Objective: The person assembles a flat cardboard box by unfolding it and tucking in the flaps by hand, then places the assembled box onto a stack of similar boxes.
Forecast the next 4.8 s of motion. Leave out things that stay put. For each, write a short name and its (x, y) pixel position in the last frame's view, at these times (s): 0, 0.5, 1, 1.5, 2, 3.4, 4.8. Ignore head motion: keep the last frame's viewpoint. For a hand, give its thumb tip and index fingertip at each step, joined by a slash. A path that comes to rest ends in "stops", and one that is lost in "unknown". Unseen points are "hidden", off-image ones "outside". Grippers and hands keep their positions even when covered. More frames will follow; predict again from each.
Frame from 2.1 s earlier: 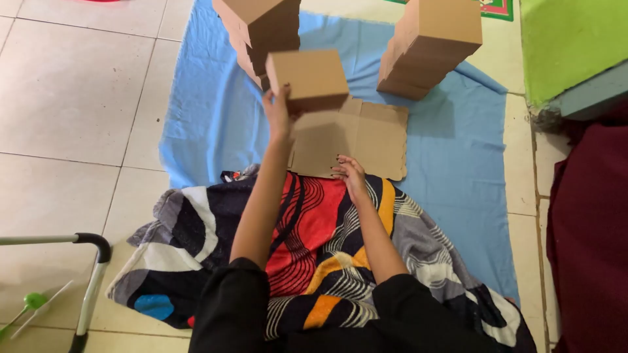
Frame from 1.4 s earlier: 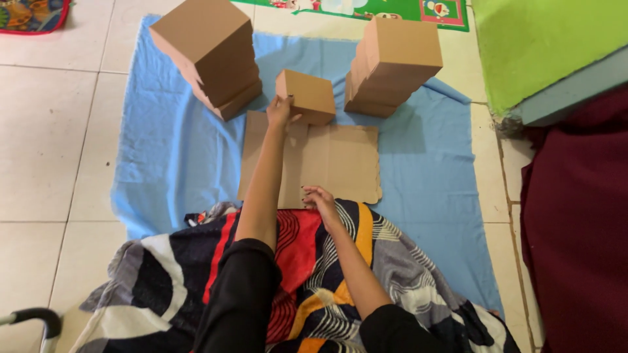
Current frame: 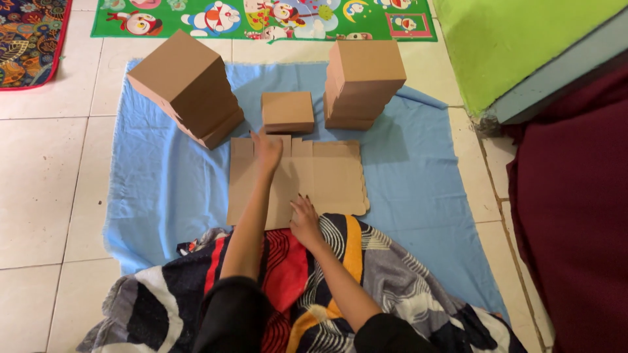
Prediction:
left hand: (281, 138)/(263, 124) (259, 200)/(235, 194) (264, 208)/(253, 195) (267, 203)/(251, 191) (266, 205)/(248, 185) (269, 199)/(258, 191) (267, 193)/(266, 189)
right hand: (291, 220)/(291, 202) (291, 235)/(286, 212) (292, 240)/(287, 220) (296, 239)/(290, 220) (295, 239)/(289, 219) (295, 239)/(288, 219) (289, 227)/(289, 224)

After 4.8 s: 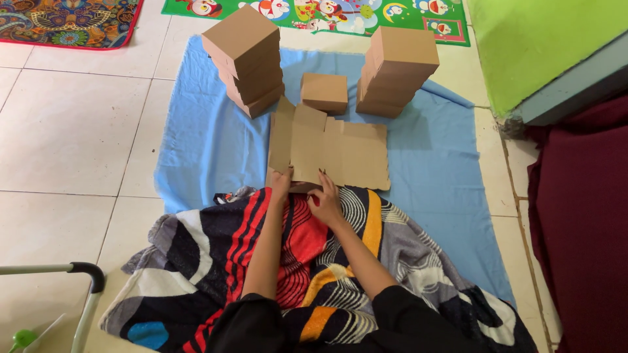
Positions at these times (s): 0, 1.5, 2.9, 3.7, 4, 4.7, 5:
brown cardboard box blank with flaps: (327, 150) (339, 163) (316, 185) stops
left hand: (292, 165)/(291, 164) (315, 186)/(313, 178) (298, 168)/(293, 157) (292, 165)/(284, 164) (298, 172)/(296, 164) (288, 179)/(287, 161) (280, 175)/(280, 158)
right hand: (310, 198)/(310, 195) (354, 189)/(343, 191) (355, 185)/(355, 178) (342, 190)/(346, 172) (336, 194)/(353, 174) (340, 187)/(346, 174) (353, 181)/(353, 174)

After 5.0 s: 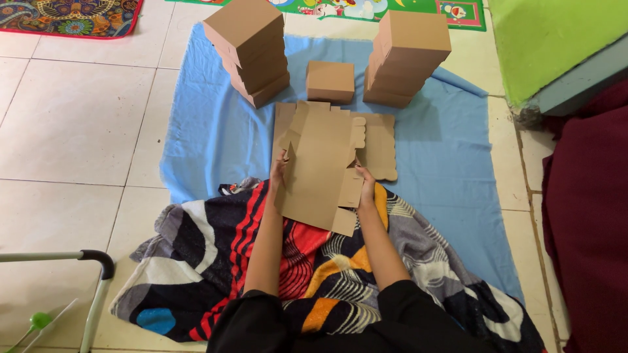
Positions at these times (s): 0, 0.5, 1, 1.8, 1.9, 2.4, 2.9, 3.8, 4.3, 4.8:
brown cardboard box blank with flaps: (320, 167) (315, 168) (309, 153) (321, 147) (322, 144) (319, 139) (319, 138) (313, 133) stops
left hand: (285, 161)/(285, 145) (274, 161)/(278, 145) (261, 159)/(262, 149) (277, 155)/(275, 144) (282, 154)/(278, 143) (349, 192)/(347, 182) (333, 175)/(339, 177) (327, 174)/(327, 176) (327, 177)/(334, 171) (328, 178)/(333, 174)
right hand: (359, 167)/(359, 160) (363, 165)/(355, 157) (367, 164)/(354, 155) (369, 159)/(362, 154) (368, 159)/(362, 155) (362, 161)/(359, 159) (356, 168)/(352, 168) (339, 177)/(336, 178) (339, 175)/(335, 173) (337, 175)/(334, 174)

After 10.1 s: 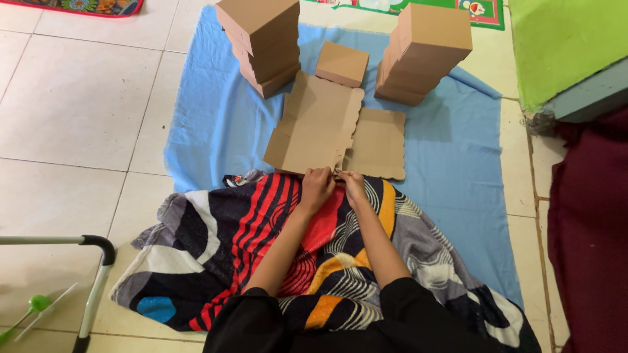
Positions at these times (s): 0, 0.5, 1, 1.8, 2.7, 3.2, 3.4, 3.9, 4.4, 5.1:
brown cardboard box blank with flaps: (316, 126) (315, 125) (315, 125) (317, 123) (315, 125) (321, 127) (332, 133) (334, 134) (340, 131) (341, 131)
left hand: (330, 177)/(330, 178) (327, 174)/(330, 178) (329, 174)/(331, 178) (332, 175)/(335, 174) (324, 184)/(333, 166) (303, 166)/(290, 152) (299, 160)/(287, 150) (280, 153)/(278, 152) (303, 160)/(300, 158) (311, 166)/(311, 168)
right hand: (338, 173)/(338, 172) (340, 171)/(339, 171) (338, 171)/(339, 170) (336, 173)/(337, 173) (331, 170)/(333, 175) (339, 175)/(342, 178) (350, 171)/(354, 175) (363, 170)/(369, 174) (371, 166)/(376, 170) (318, 182)/(314, 179)

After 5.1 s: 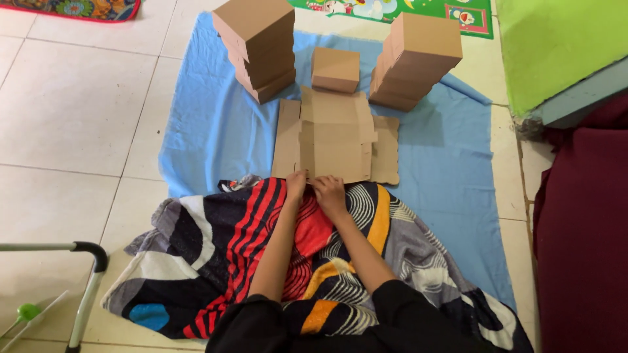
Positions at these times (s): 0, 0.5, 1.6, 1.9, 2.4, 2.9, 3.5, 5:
right hand: (314, 187)/(310, 183) (326, 174)/(324, 174) (331, 173)/(331, 175) (330, 174)/(330, 174) (329, 173)/(329, 174) stops

